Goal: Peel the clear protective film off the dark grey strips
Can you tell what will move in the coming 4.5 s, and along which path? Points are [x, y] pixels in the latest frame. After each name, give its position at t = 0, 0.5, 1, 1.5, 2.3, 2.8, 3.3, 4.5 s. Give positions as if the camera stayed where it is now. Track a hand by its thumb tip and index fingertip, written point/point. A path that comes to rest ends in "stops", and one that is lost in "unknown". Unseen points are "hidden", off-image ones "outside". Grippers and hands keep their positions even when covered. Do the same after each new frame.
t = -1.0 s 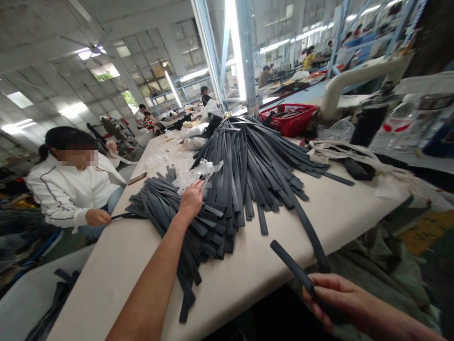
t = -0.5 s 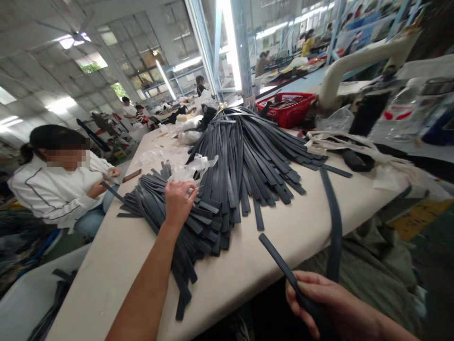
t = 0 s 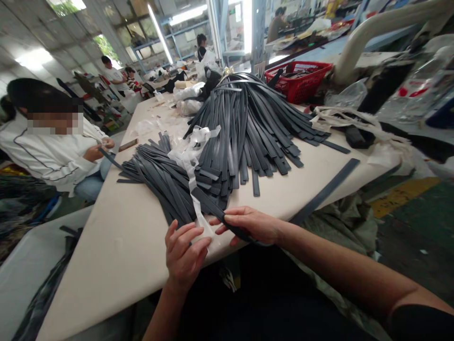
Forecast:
dark grey strip: [264, 242] [253, 234] [254, 235] [250, 230] [258, 226] [265, 217] [264, 243] [248, 241]
clear plastic film sleeve: [195, 199] [191, 198] [201, 191] [209, 209] [216, 202] [203, 191] [202, 185] [209, 190]
left hand: [203, 241]/[209, 242] [210, 254]/[217, 254] [222, 265]/[233, 268] [209, 232]/[236, 238] [238, 253]/[238, 250] [219, 223]/[220, 231] [222, 212]/[222, 216] [249, 241]/[253, 238]
right hand: [223, 215]/[215, 222] [201, 225]/[201, 232] [200, 216]/[201, 221] [205, 205]/[200, 210] [218, 200]/[212, 206] [238, 187]/[230, 197] [260, 243]/[264, 255] [255, 257]/[254, 272]

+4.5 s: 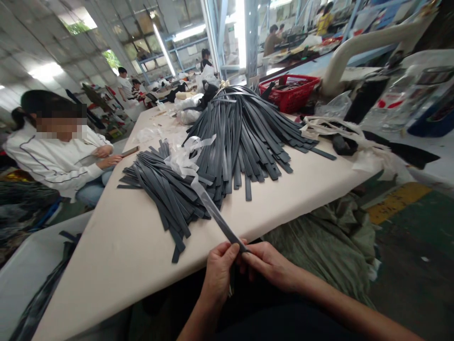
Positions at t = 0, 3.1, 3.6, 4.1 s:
dark grey strip: [238, 243] [215, 251] [177, 308] [193, 330]
clear plastic film sleeve: [202, 194] [203, 237] [171, 288] [187, 330]
left hand: [238, 243]/[243, 241] [169, 211]/[183, 208] [148, 226]/[156, 214] [171, 256]/[182, 237]

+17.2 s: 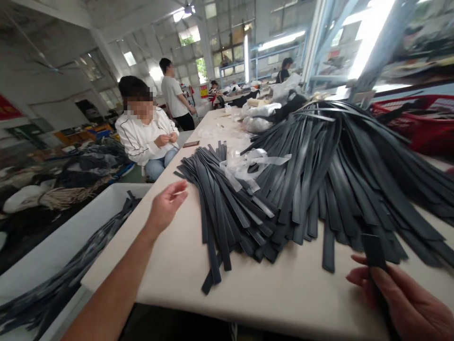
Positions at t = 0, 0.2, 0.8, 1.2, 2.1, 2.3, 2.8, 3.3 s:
dark grey strip: [378, 270] [381, 283] [388, 305] [394, 308] outside outside outside outside
clear plastic film sleeve: hidden hidden [231, 176] [238, 172] [268, 241] [273, 249] [275, 249] [248, 236]
left hand: [187, 192]/[185, 182] [235, 191]/[227, 190] [224, 178]/[220, 187] [236, 180]/[232, 184] [280, 316]/[276, 315] [295, 312]/[283, 312] [310, 315]/[299, 312] [285, 302]/[275, 290]
right hand: [372, 268]/[356, 264] [368, 269]/[354, 263] [373, 273]/[354, 264] [385, 274]/[360, 267] outside outside outside outside

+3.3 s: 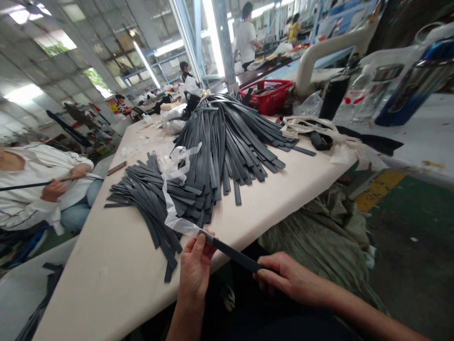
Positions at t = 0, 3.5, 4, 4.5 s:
dark grey strip: [248, 263] [231, 271] [199, 263] [200, 324]
clear plastic film sleeve: [172, 213] [191, 254] [186, 254] [183, 302]
left hand: [207, 237]/[207, 236] [208, 255]/[217, 252] [153, 237]/[167, 231] [159, 239]/[166, 231]
right hand: [256, 276]/[258, 286] [249, 293]/[235, 268] unknown

